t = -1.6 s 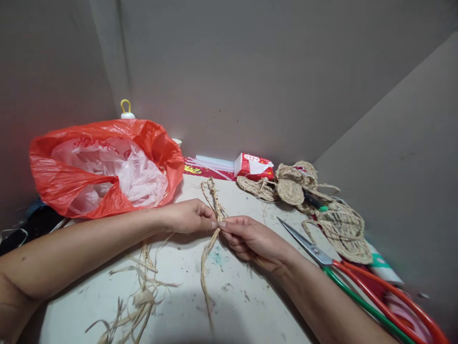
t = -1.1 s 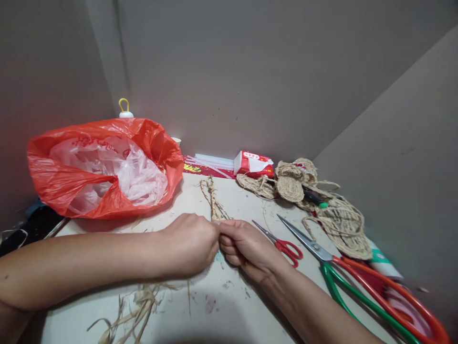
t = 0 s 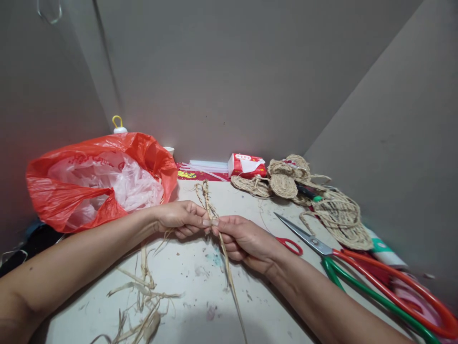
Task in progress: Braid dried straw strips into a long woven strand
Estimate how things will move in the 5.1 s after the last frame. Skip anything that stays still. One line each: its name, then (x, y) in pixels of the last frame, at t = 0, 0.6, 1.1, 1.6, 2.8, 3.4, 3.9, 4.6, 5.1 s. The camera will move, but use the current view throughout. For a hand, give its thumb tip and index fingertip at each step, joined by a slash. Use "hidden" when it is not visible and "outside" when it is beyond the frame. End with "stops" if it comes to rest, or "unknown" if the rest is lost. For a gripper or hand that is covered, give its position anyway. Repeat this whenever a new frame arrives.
bunch of loose straw strips: (145, 301) (145, 301) (145, 301) (145, 301) (147, 255) (164, 274) (157, 274) stops
left hand: (214, 224)/(208, 231) (201, 211)/(185, 216) (209, 177)/(205, 187) (112, 277)/(118, 274) (128, 250)/(128, 248) (129, 244)/(129, 254) (118, 249)/(117, 249) (105, 246)/(108, 251) unknown
right hand: (208, 227)/(217, 232) (207, 227)/(216, 233) (208, 233)/(222, 237) (208, 229)/(223, 234) (216, 216)/(223, 229) (218, 215)/(224, 225) (215, 217)/(221, 226) stops

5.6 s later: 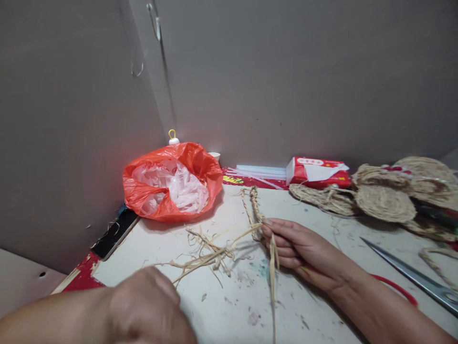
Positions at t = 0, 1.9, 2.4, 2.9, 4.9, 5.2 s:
single dried straw strip: hidden (123, 320) (126, 338) hidden hidden hidden
left hand: outside (173, 225)/(169, 234) (119, 335)/(128, 333) (163, 251)/(158, 260) unknown

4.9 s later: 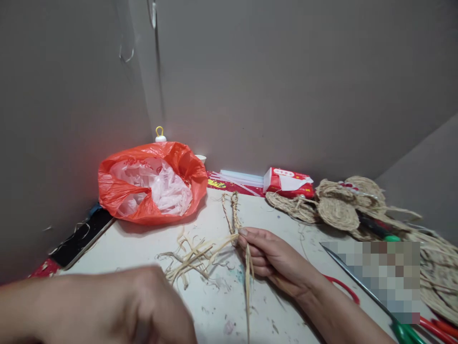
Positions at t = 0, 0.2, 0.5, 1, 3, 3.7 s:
bunch of loose straw strips: (195, 257) (195, 257) (192, 258) (181, 251) (172, 282) (172, 282)

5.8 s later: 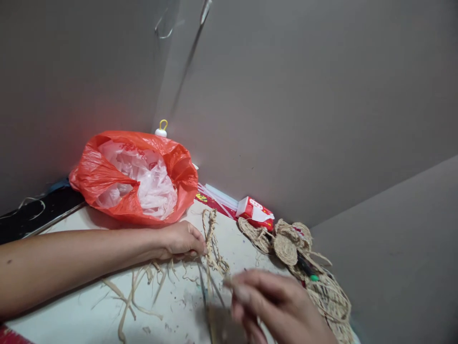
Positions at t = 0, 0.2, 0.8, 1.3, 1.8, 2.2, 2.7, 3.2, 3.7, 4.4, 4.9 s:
left hand: (210, 254)/(206, 254) (212, 254)/(206, 255) (214, 253)/(207, 254) (214, 253)/(206, 254) (216, 254)/(209, 257) (214, 253)/(208, 257) (214, 254)/(211, 257) (216, 254)/(212, 259) (219, 256)/(214, 257) (219, 259)/(218, 258) (216, 255)/(220, 264)
right hand: (236, 289)/(227, 310) (223, 253)/(225, 261) (220, 253)/(223, 265) (216, 259)/(216, 269) (217, 262)/(207, 261) (216, 264)/(207, 267) (216, 258)/(214, 271) (208, 259)/(207, 279) (206, 263)/(205, 283) (213, 250)/(213, 271) (215, 250)/(218, 270)

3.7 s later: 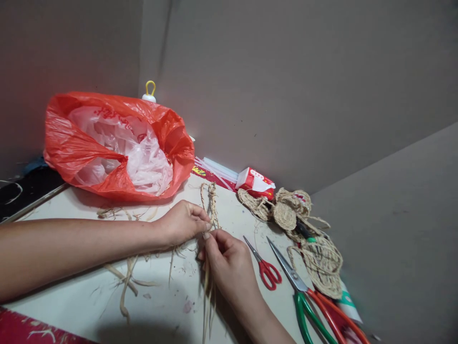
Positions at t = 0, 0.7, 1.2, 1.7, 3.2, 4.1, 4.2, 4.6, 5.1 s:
left hand: (217, 228)/(211, 228) (217, 230)/(216, 230) (214, 227)/(218, 235) (204, 231)/(208, 246) (211, 235)/(211, 247) (208, 235)/(198, 238) (209, 235)/(197, 238) (212, 239)/(203, 240) (216, 239)/(210, 244)
right hand: (203, 235)/(203, 254) (210, 222)/(211, 242) (213, 222)/(215, 241) (209, 235)/(210, 246) (209, 233)/(212, 248) (214, 238)/(221, 254) (214, 237)/(221, 252) (207, 243)/(208, 256) (183, 289)/(193, 309)

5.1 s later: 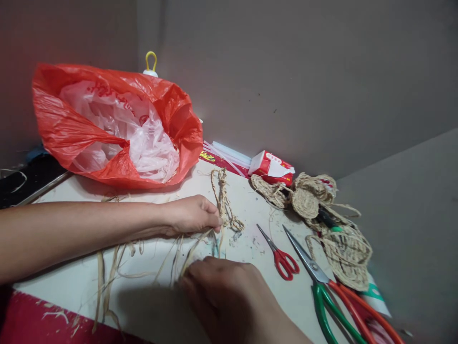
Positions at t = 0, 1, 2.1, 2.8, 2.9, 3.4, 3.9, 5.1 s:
left hand: (227, 227)/(220, 232) (226, 224)/(215, 232) (217, 236)/(223, 241) (222, 224)/(213, 234) (219, 223)/(207, 228) (202, 137)/(191, 143) (113, 231)/(74, 246) (94, 200)/(80, 208)
right hand: (191, 278)/(201, 299) (219, 225)/(223, 234) (215, 219)/(227, 245) (219, 223)/(220, 237) (221, 225)/(223, 237) (225, 227)/(230, 239) (221, 226)/(227, 240) (219, 230)/(225, 240)

